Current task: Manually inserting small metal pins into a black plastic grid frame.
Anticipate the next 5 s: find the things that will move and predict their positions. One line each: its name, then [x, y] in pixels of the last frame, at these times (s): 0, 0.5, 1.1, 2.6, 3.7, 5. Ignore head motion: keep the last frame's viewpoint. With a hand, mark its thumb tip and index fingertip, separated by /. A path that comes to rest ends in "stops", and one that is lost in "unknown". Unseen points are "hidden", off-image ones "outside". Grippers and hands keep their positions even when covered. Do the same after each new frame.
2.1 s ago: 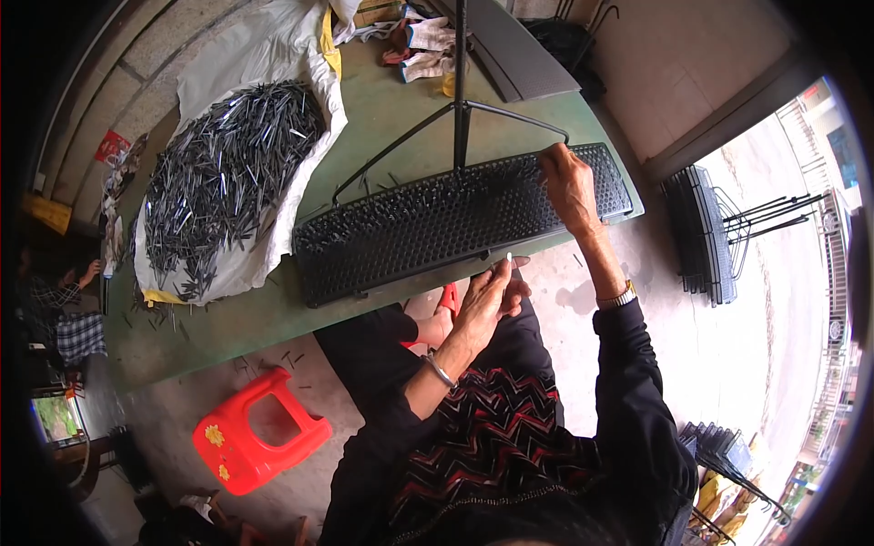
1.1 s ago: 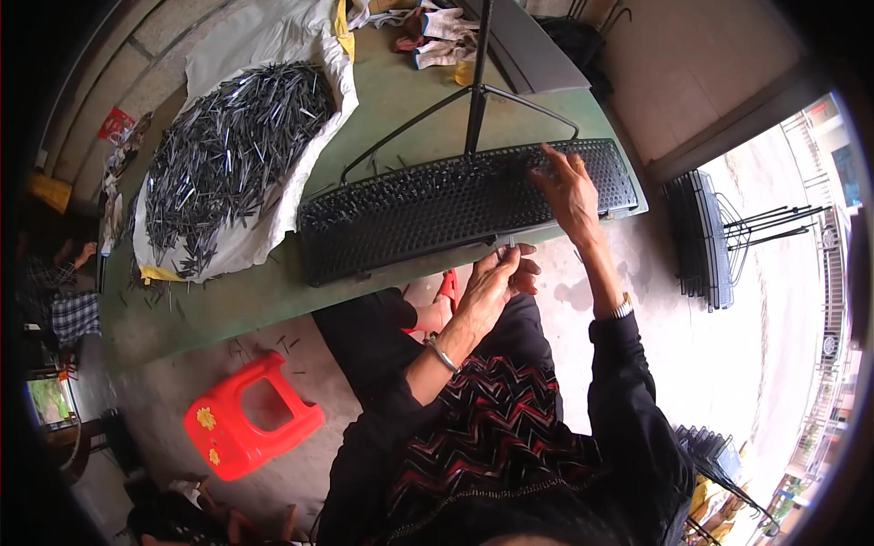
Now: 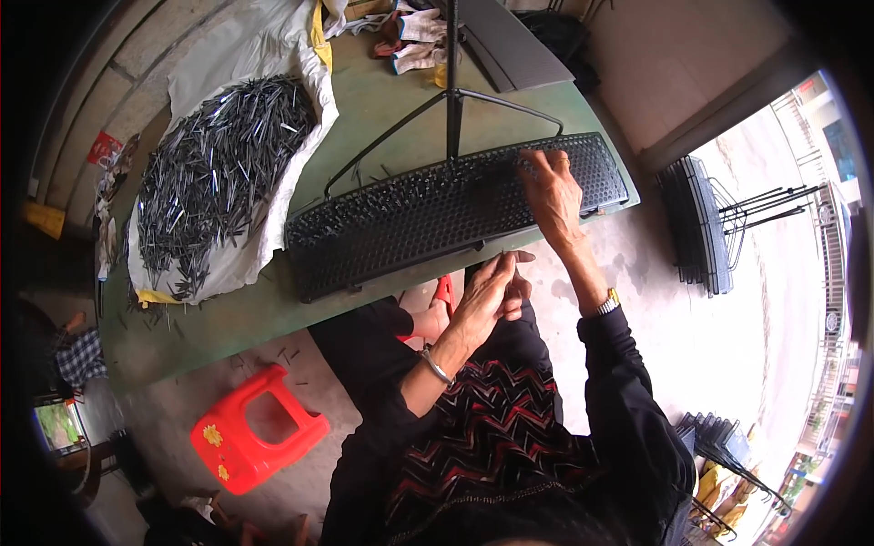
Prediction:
bundle of thin metal pins: hidden hidden hidden hidden [279, 139] [249, 216]
left hand: [513, 254]/[530, 264] [522, 248]/[525, 260] [508, 268]/[520, 274] [317, 127]/[293, 129] [284, 127]/[280, 135] [247, 219]/[257, 205]
right hand: [527, 172]/[530, 164] [537, 205]/[536, 205] [520, 164]/[523, 159] [527, 204]/[528, 204] [529, 204]/[526, 200] [228, 213]/[234, 199]

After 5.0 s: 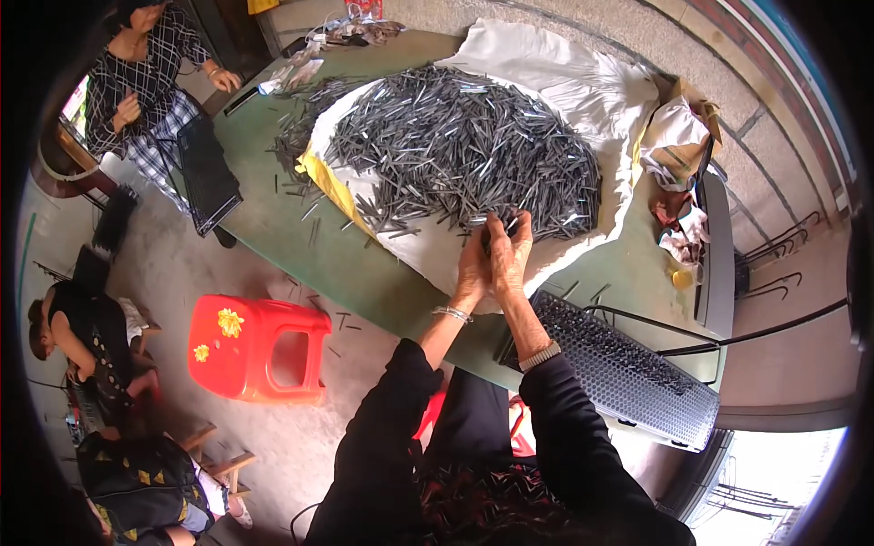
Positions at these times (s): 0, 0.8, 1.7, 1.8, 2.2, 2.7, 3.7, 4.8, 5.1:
bundle of thin metal pins: [493, 232] [487, 242] [484, 248] [484, 247] [487, 258] [466, 245] [547, 363] [574, 404] [570, 401]
left hand: [483, 228]/[499, 226] [492, 248]/[495, 239] [503, 259]/[492, 251] [500, 258]/[489, 250] [503, 264]/[491, 256] [488, 249]/[487, 248] [570, 367]/[569, 368] [590, 419]/[585, 422] [588, 411]/[583, 412]
right hand: [491, 215]/[501, 209] [491, 235]/[482, 237] [498, 232]/[486, 233] [495, 234]/[483, 237] [504, 241]/[494, 233] [525, 236]/[509, 232] [647, 356]/[643, 355] [606, 381]/[605, 379] [626, 356]/[622, 359]

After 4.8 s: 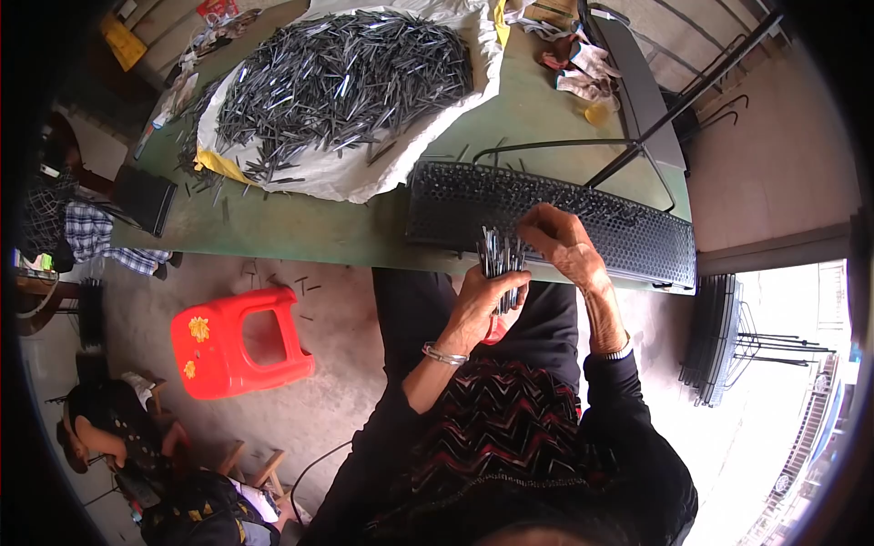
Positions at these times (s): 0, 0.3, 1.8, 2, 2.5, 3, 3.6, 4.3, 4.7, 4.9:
bundle of thin metal pins: [501, 263] [498, 262] [482, 267] [475, 272] [471, 270] [494, 267] [506, 267] [510, 267] stops
left hand: [526, 274]/[523, 279] [522, 268]/[519, 271] [508, 269]/[505, 265] [497, 268]/[499, 260] [497, 265]/[495, 264] [516, 269]/[518, 272] [527, 276]/[525, 273] [532, 276]/[528, 274] [536, 278]/[531, 277] [535, 277]/[531, 281]
right hand: [524, 227]/[526, 227] [540, 195]/[540, 200] [522, 200]/[526, 195] [515, 199]/[517, 193] [502, 218]/[514, 211] [546, 197]/[551, 189] [525, 204]/[527, 193] [556, 196]/[557, 194] [530, 204]/[533, 193] [529, 235]/[533, 229]

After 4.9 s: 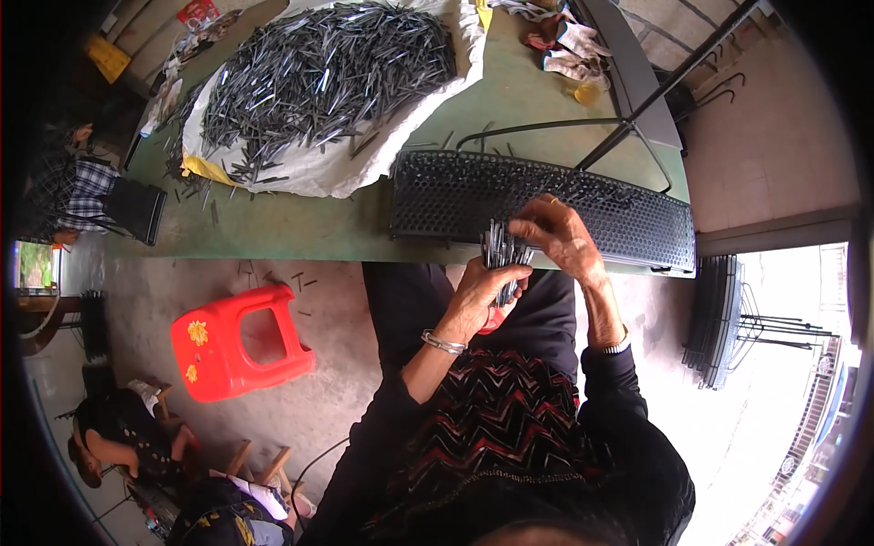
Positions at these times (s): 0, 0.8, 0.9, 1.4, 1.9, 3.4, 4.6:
left hand: [526, 266]/[522, 271] [531, 265]/[530, 268] [530, 267]/[528, 272] [525, 257]/[522, 265] [544, 268]/[539, 275] [541, 266]/[537, 268] [536, 264]/[536, 266]
right hand: [517, 223]/[521, 216] [543, 175]/[543, 174] [534, 179]/[534, 176] [521, 211]/[525, 214] [538, 237]/[540, 232] [539, 183]/[542, 177] [553, 181]/[555, 180]

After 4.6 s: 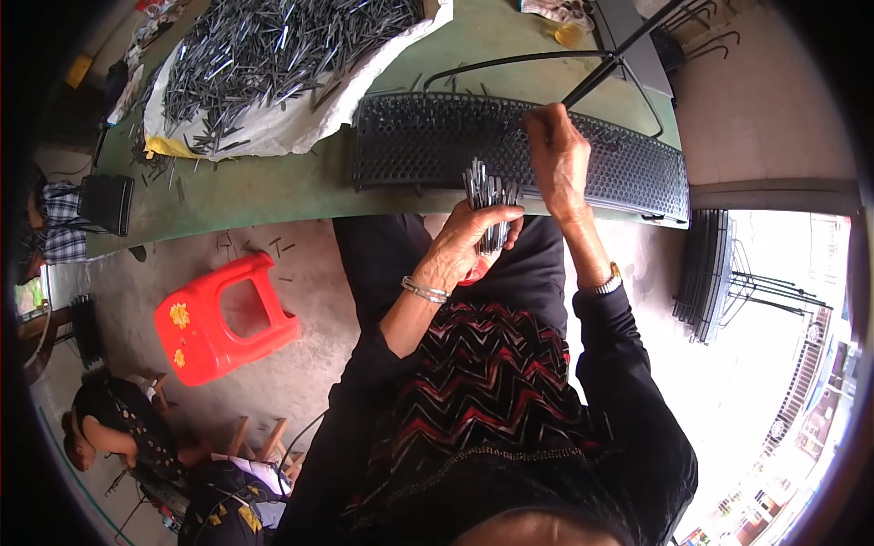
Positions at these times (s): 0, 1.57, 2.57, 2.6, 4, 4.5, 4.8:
left hand: [517, 209]/[516, 211] [502, 188]/[511, 187] [506, 192]/[509, 190] [504, 191]/[509, 190] [515, 195]/[516, 195] stops
right hand: [532, 119]/[535, 118] [538, 130]/[538, 125] [540, 158]/[538, 157] [550, 147]/[548, 145] [526, 186]/[524, 186] stops

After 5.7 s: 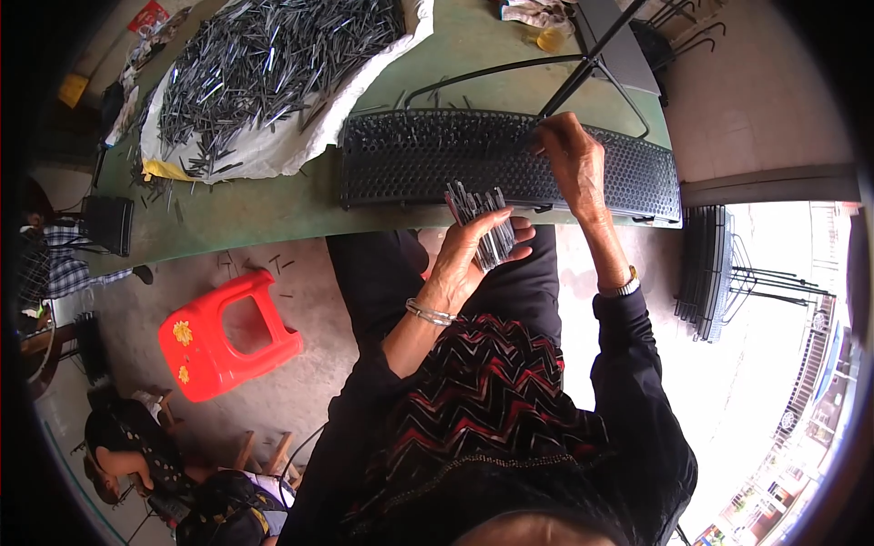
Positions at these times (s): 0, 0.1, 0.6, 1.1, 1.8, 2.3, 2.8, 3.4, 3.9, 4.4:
left hand: [501, 212]/[510, 210] [502, 212]/[511, 210] [502, 214]/[510, 214] [508, 208]/[512, 211] [514, 212]/[518, 211] [516, 211]/[519, 209] [515, 208]/[524, 207] [516, 209]/[522, 208] [525, 219]/[526, 215] [519, 209]/[526, 208]
right hand: [546, 131]/[543, 127] [546, 131]/[544, 127] [542, 134]/[540, 128] [532, 143]/[531, 130] [524, 201]/[522, 196] [541, 190]/[538, 190] [565, 136]/[564, 134] [552, 145]/[553, 134] [533, 207]/[532, 205] [561, 185]/[557, 181]

